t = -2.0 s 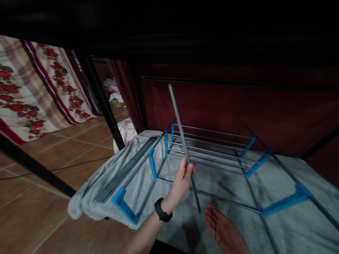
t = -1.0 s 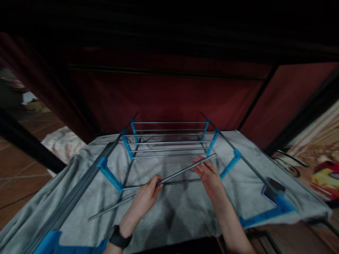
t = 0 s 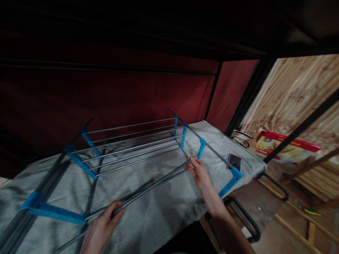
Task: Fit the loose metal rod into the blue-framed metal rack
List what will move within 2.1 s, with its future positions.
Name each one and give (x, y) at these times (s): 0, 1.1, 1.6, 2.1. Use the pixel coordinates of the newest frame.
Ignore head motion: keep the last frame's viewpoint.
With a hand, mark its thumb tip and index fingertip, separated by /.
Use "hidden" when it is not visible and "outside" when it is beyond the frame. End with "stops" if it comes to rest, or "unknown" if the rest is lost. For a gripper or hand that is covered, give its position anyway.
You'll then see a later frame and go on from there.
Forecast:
gray metal rod: (142, 193) (155, 203) (147, 200) (146, 201)
left hand: (122, 209)/(121, 206) (112, 231)/(114, 229) unknown
right hand: (191, 157)/(193, 161) (203, 173)/(206, 174) (197, 168)/(200, 171) (198, 167)/(200, 167)

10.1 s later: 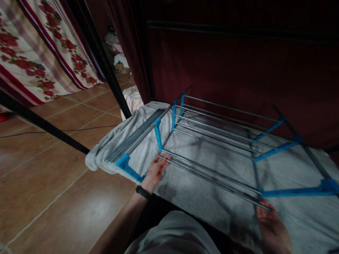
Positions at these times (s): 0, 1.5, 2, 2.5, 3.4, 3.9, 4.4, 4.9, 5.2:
gray metal rod: (207, 179) (195, 167) (195, 166) (197, 162) (208, 166) (213, 167) stops

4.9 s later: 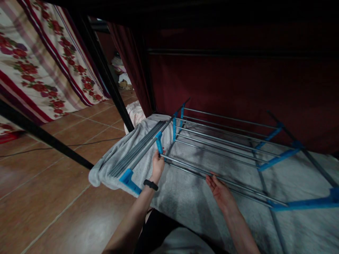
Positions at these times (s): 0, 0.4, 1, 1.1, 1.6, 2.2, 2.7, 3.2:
right hand: (213, 176)/(213, 174) (214, 175)/(213, 174) (182, 165)/(179, 166) (172, 159)/(168, 158) (161, 155)/(163, 157) (163, 155)/(164, 157) (165, 157)/(164, 158) (166, 157)/(165, 160)

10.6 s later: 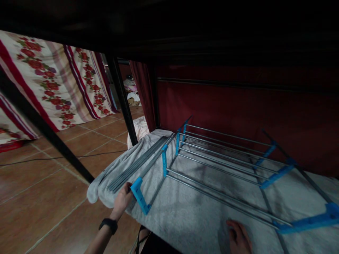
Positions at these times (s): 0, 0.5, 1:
gray metal rod: hidden (125, 154) (204, 232)
right hand: (229, 229)/(228, 226) (231, 227)/(228, 224) (240, 221)/(240, 216)

